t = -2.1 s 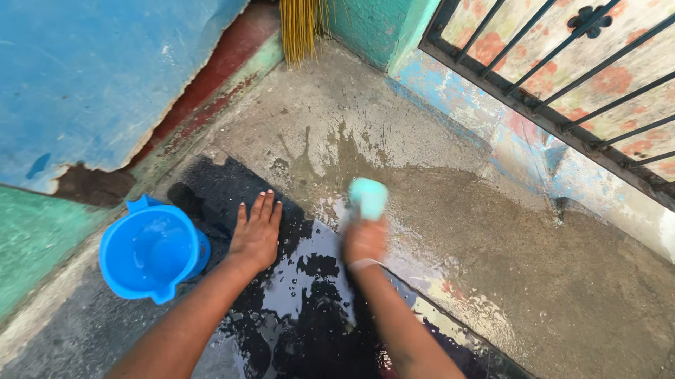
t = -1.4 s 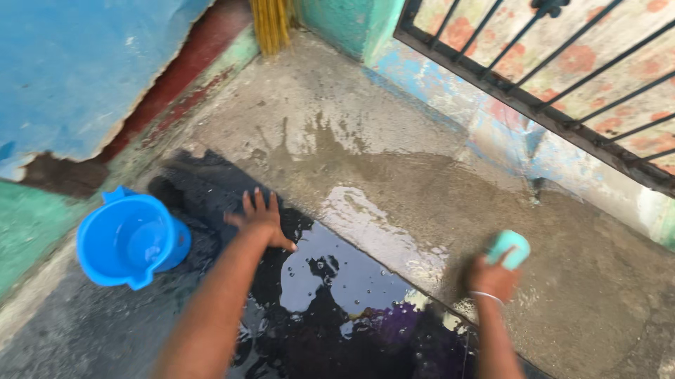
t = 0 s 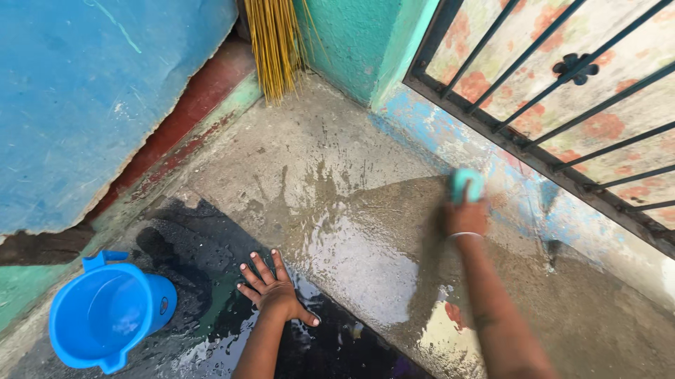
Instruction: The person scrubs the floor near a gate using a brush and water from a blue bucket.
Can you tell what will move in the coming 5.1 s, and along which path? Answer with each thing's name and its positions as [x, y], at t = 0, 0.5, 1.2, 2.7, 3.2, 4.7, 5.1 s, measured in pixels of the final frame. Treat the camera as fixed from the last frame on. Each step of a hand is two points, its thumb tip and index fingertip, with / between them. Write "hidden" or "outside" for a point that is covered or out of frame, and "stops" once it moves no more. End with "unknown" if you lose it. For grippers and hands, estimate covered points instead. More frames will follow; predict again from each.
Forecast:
mint green scrub brush: [466, 193] [401, 196] [359, 183] [241, 187] [377, 131] [298, 151] [438, 188]
right hand: [446, 200]/[471, 176] [393, 221]/[404, 210] [360, 207]/[358, 187] [237, 195]/[261, 182] [365, 143]/[381, 120] [297, 164]/[303, 158] [419, 198]/[440, 181]

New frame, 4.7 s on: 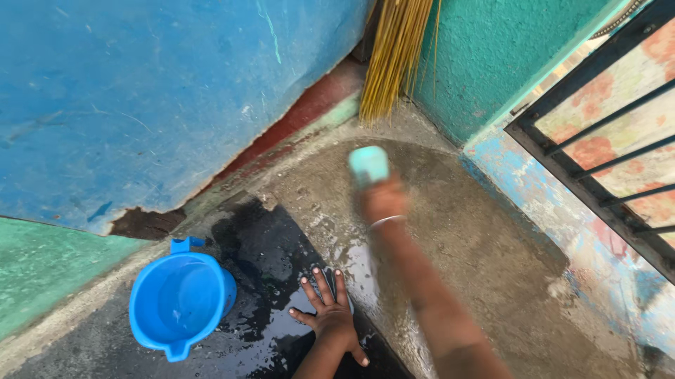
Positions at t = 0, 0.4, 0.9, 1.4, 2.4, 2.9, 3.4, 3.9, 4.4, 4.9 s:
mint green scrub brush: [371, 173] [511, 244] [383, 198] [486, 270] outside [429, 338] outside [455, 318] outside [600, 351]
left hand: [368, 359]/[331, 271] [368, 362]/[327, 274] [365, 355]/[327, 270] [365, 358]/[327, 272] outside/[344, 299] outside/[349, 307] stops
right hand: [368, 186]/[375, 181] [486, 248]/[514, 236] [376, 220]/[383, 200] [462, 278]/[490, 267] outside [410, 364]/[433, 338] outside [439, 343]/[448, 328] [545, 377]/outside [567, 359]/[592, 360]

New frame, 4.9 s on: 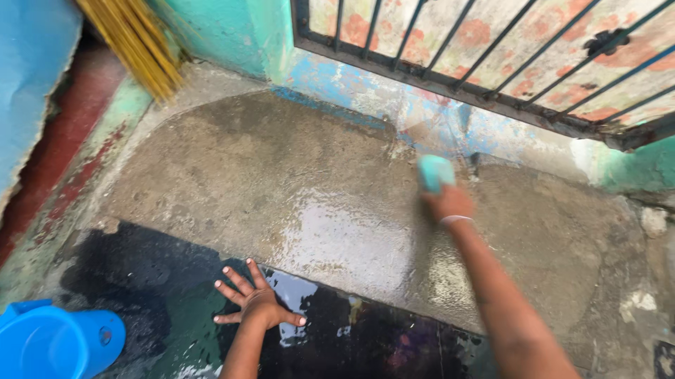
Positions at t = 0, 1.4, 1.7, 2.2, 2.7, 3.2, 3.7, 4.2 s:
mint green scrub brush: [439, 180] [332, 252] [371, 262] [427, 273] [454, 266] [346, 252] [495, 268] [277, 240]
left hand: [307, 320]/[247, 263] [303, 324]/[241, 265] [304, 323]/[243, 265] [306, 321]/[245, 263] [307, 323]/[246, 265] [309, 321]/[247, 264] [305, 323]/[243, 264] [296, 242]/[261, 233]
right hand: [423, 199]/[439, 190] [321, 273]/[330, 247] [358, 289]/[368, 276] [406, 287]/[427, 284] [435, 283]/[452, 282] [337, 276]/[346, 251] [465, 270]/[493, 253] [284, 272]/[290, 236]

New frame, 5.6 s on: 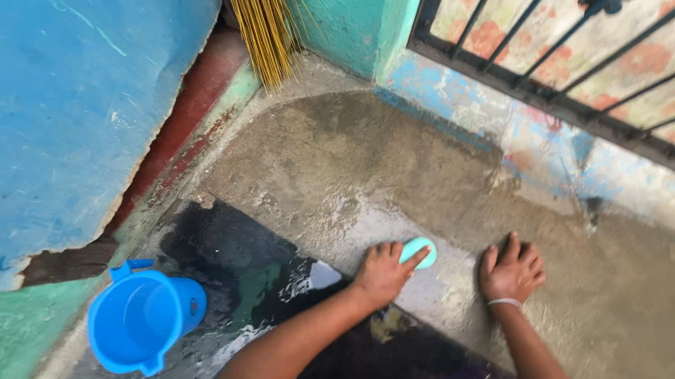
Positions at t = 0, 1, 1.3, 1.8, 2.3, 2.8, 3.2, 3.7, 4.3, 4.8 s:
mint green scrub brush: [411, 257] [341, 192] [275, 156] [359, 185] [451, 245] [324, 122] [466, 260] [369, 115] [326, 124] [447, 264]
left hand: [399, 268]/[407, 247] [345, 208]/[328, 206] [284, 165]/[260, 151] [367, 208]/[352, 203] [443, 246]/[430, 241] [337, 137]/[324, 115] [445, 257]/[466, 243] [376, 127]/[364, 106] [330, 148]/[322, 129] [437, 267]/[433, 257]
right hand: [489, 250]/[512, 235] [510, 256]/[528, 243] [508, 254]/[527, 242] [509, 258]/[528, 246] [511, 259]/[531, 247] [512, 258]/[533, 245] [509, 257]/[530, 245] [510, 257]/[531, 246] stops

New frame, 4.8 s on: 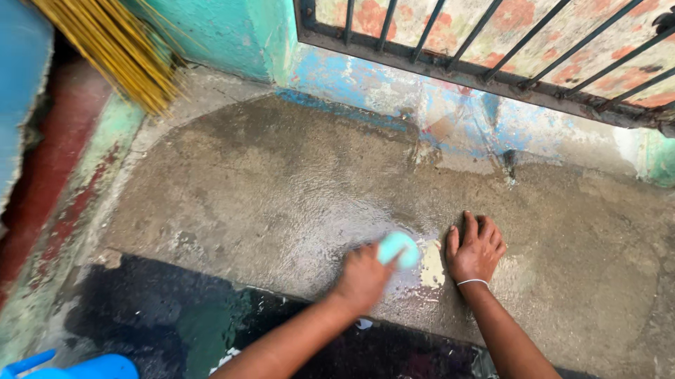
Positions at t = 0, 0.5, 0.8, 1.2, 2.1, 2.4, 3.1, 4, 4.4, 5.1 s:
mint green scrub brush: [391, 255] [183, 191] [356, 275] [165, 190] [250, 192] [331, 262] [318, 313] outside outside outside
small blue plastic bucket with handle: [74, 368] [74, 368] [74, 368] [74, 368] [74, 368] [74, 368] [74, 368] outside [88, 371] outside
left hand: [382, 261]/[377, 251] [204, 200]/[178, 190] [344, 287]/[350, 269] [193, 199]/[162, 198] [257, 204]/[228, 201] [318, 271]/[315, 263] [321, 349]/[327, 301] outside outside outside
right hand: [453, 230]/[468, 214] [453, 230]/[468, 214] [450, 229]/[464, 213] [451, 229]/[465, 214] [455, 228]/[469, 213] [451, 230]/[465, 215] [429, 237]/[440, 221] outside outside/[293, 365] outside

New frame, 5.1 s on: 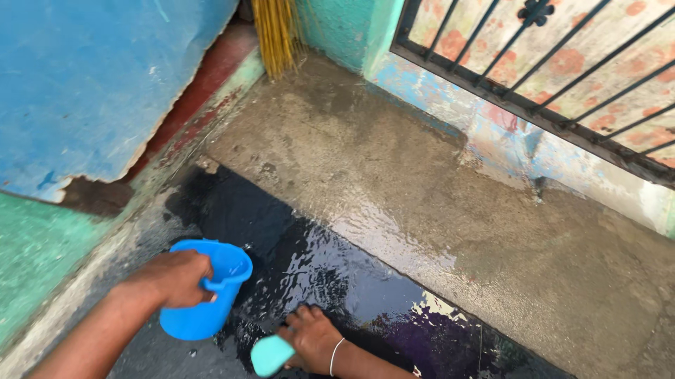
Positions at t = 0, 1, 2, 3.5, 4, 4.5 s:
mint green scrub brush: [278, 352] [344, 244] [387, 251] [504, 275] outside [486, 246]
small blue plastic bucket with handle: [205, 287] [306, 297] [308, 183] [343, 198] stops
left hand: [212, 301]/[208, 281] [330, 299]/[320, 282] [313, 217]/[318, 209] [431, 331]/[416, 250] stops
right hand: [289, 361]/[274, 334] [347, 245]/[340, 243] [381, 270]/[403, 242] [496, 290]/[509, 282] [630, 348]/[660, 350] [482, 266]/[489, 259]

